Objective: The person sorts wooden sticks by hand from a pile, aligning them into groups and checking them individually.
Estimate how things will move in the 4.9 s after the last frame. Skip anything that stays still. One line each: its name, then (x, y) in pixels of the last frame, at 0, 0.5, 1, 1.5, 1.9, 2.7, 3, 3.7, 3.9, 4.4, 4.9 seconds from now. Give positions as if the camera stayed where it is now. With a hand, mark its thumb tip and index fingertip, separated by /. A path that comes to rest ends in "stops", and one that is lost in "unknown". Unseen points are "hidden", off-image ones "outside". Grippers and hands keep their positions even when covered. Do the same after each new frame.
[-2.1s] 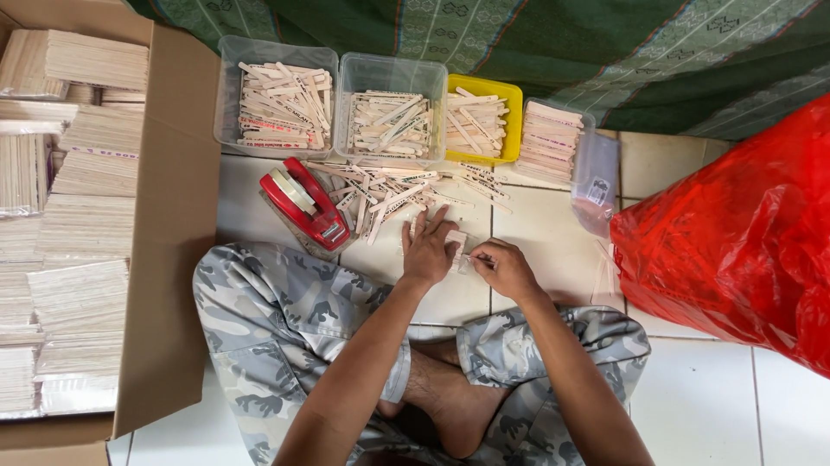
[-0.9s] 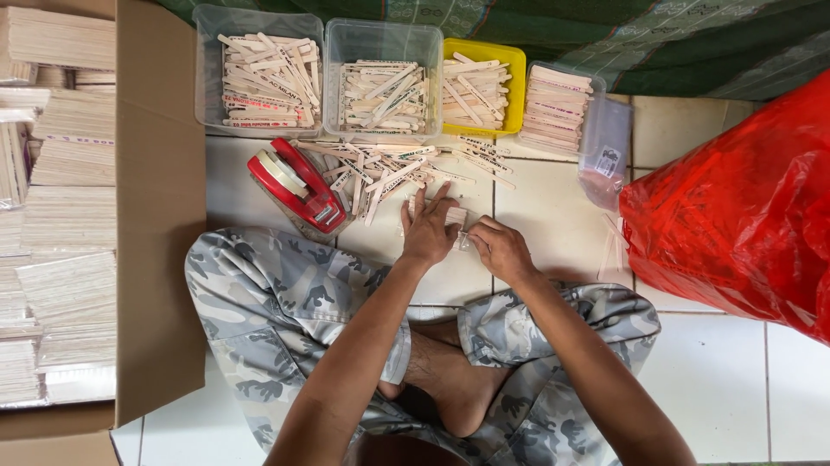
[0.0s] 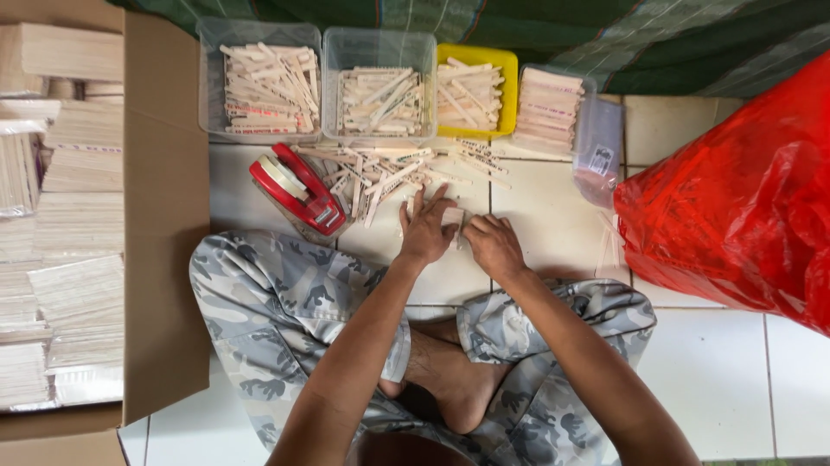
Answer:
clear plastic packet of wooden sticks: (447, 219) (436, 222) (431, 210) (450, 212) (448, 221) (449, 222) (481, 207) (467, 233) (465, 232) (456, 236) (467, 219)
left hand: (453, 229)/(453, 210) (443, 233)/(421, 203) (431, 225)/(400, 191) (448, 227)/(429, 188) (444, 230)/(429, 191) (433, 246)/(421, 201) (459, 241)/(452, 199) (459, 210)/(466, 214) (449, 204)/(461, 211) (436, 198)/(452, 205) (453, 202)/(454, 201)
right hand: (469, 235)/(466, 237) (500, 239)/(497, 237) (484, 245)/(487, 249) (468, 241)/(467, 241) (468, 253)/(463, 227) (491, 223)/(502, 212) (478, 219)/(487, 208) (479, 218)/(479, 212) (479, 211)/(472, 213) (470, 211)/(464, 214) (490, 205)/(493, 203)

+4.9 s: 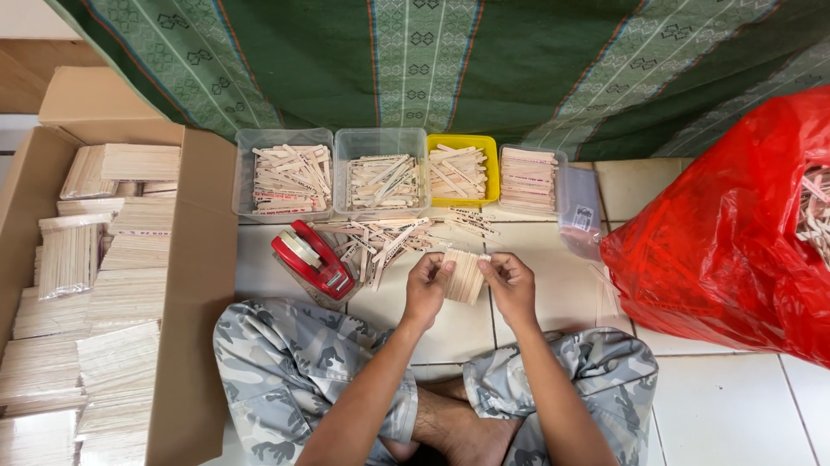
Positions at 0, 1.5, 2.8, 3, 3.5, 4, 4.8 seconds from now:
clear plastic packet of wooden sticks: (464, 276) (464, 262) (465, 274) (464, 272) (461, 267) (461, 264) (463, 257)

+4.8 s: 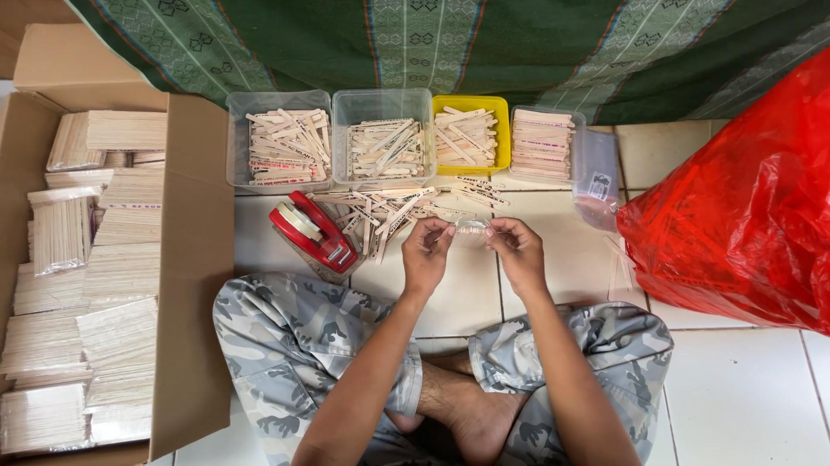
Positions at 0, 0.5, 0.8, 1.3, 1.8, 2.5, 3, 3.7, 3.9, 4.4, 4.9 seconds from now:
clear plastic packet of wooden sticks: (471, 233) (471, 239) (470, 240) (471, 239) (471, 242) (471, 242) (465, 243) (249, 229) (247, 221) (251, 217) (446, 237)
left hand: (451, 228)/(447, 225) (456, 234)/(460, 225) (455, 234)/(460, 230) (453, 233)/(459, 230) (459, 238)/(466, 234) (472, 243)/(469, 235) (463, 244)/(465, 238) (231, 234)/(223, 228) (226, 227)/(220, 223) (228, 227)/(222, 223) (438, 236)/(437, 231)
right hand: (488, 232)/(492, 224) (487, 234)/(485, 230) (489, 235)/(486, 233) (500, 226)/(497, 224) (479, 235)/(477, 231) (478, 244)/(475, 236) (471, 246)/(469, 238) (327, 247)/(329, 246) (319, 246)/(318, 243) (359, 270)/(360, 272) (469, 247)/(462, 249)

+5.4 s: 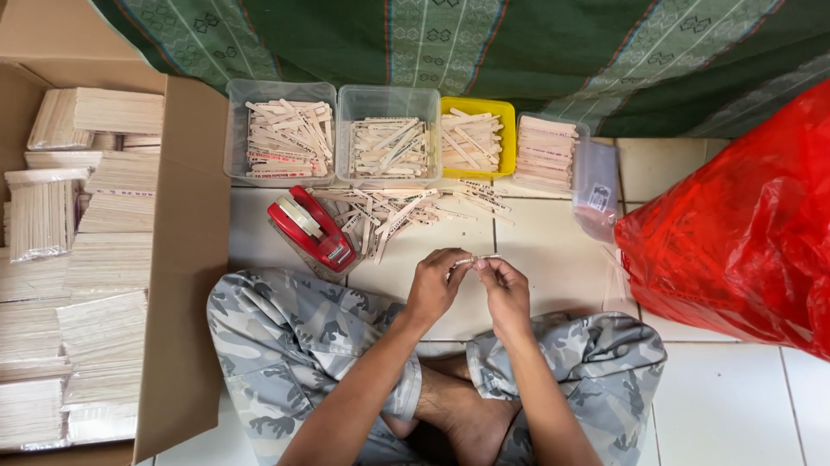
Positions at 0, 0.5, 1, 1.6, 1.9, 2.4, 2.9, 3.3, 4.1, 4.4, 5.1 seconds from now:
clear plastic packet of wooden sticks: (475, 263) (482, 264) (481, 260) (482, 251) (472, 264) (465, 270) (469, 265) (450, 263) (229, 227) (57, 249) hidden
left hand: (469, 262)/(471, 259) (474, 267)/(479, 261) (473, 262)/(474, 258) (456, 252)/(456, 245) (453, 253)/(458, 250) (452, 246)/(454, 265) (463, 271)/(452, 245) (451, 265)/(457, 255) (190, 209)/(207, 194) (33, 246)/(5, 252) (394, 262)/(386, 230)
right hand: (479, 258)/(472, 262) (484, 257)/(485, 272) (480, 269)/(480, 268) (481, 259)/(508, 247) (485, 261)/(483, 259) (465, 282)/(498, 242) (475, 280)/(483, 275) (469, 292)/(454, 284) (469, 290)/(467, 279) (457, 293)/(453, 282) (448, 293)/(442, 281)

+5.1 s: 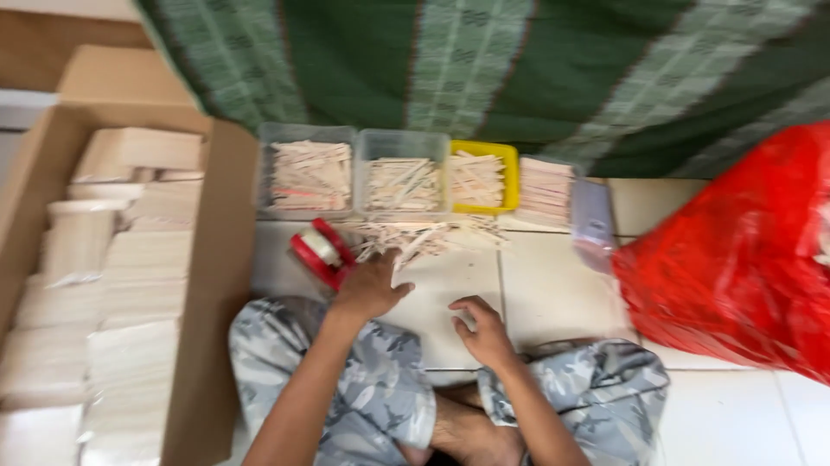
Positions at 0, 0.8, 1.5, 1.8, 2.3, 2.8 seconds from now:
loose pile of printed wooden sticks: (415, 239) (420, 245) (430, 255) (419, 251) (414, 248) (428, 258)
left hand: (407, 286)/(398, 256) (398, 275)/(391, 247) (400, 272)/(390, 239) (400, 248)/(382, 229) (394, 241)/(385, 233) (426, 269)/(407, 263)
right hand: (455, 317)/(450, 306) (485, 253)/(489, 245) (500, 272)/(498, 260) (440, 266)/(432, 234) (410, 287)/(420, 226) (431, 283)/(447, 247)

